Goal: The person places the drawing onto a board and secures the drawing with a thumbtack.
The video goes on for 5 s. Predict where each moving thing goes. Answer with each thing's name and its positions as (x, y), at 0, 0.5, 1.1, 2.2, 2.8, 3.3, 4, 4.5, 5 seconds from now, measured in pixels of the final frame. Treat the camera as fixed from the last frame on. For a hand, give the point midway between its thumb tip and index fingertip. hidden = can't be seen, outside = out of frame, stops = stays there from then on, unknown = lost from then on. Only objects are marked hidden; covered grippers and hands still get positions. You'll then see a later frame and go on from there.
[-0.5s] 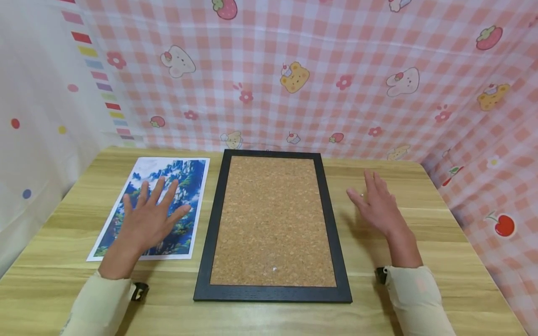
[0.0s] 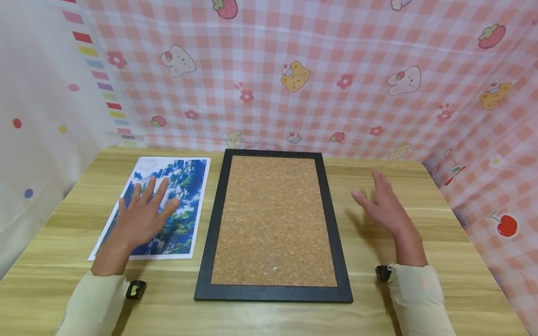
landscape drawing on paper: (156, 203) (156, 203) (156, 203) (161, 203) (167, 201) (169, 202) (169, 197) (171, 193) (171, 188)
small metal thumbtack: (362, 194) (362, 194) (362, 194) (362, 194) hidden hidden (365, 190) (362, 185) (363, 183)
left hand: (176, 188) (162, 185) (146, 192) (138, 203) (140, 193) (129, 194) (134, 194) (136, 188) (133, 183)

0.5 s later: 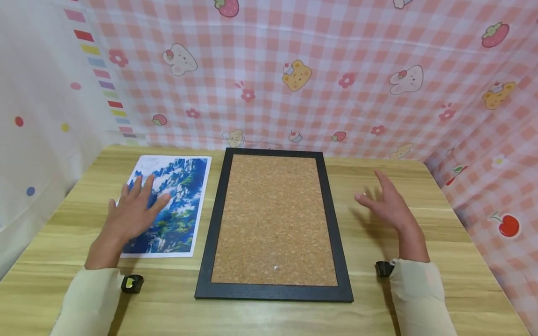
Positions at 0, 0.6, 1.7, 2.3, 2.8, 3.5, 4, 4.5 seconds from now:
landscape drawing on paper: (156, 202) (156, 202) (163, 201) (168, 200) (170, 201) (170, 195) (172, 191) (172, 187)
left hand: (164, 184) (147, 191) (140, 201) (142, 191) (131, 193) (135, 192) (137, 187) (134, 182)

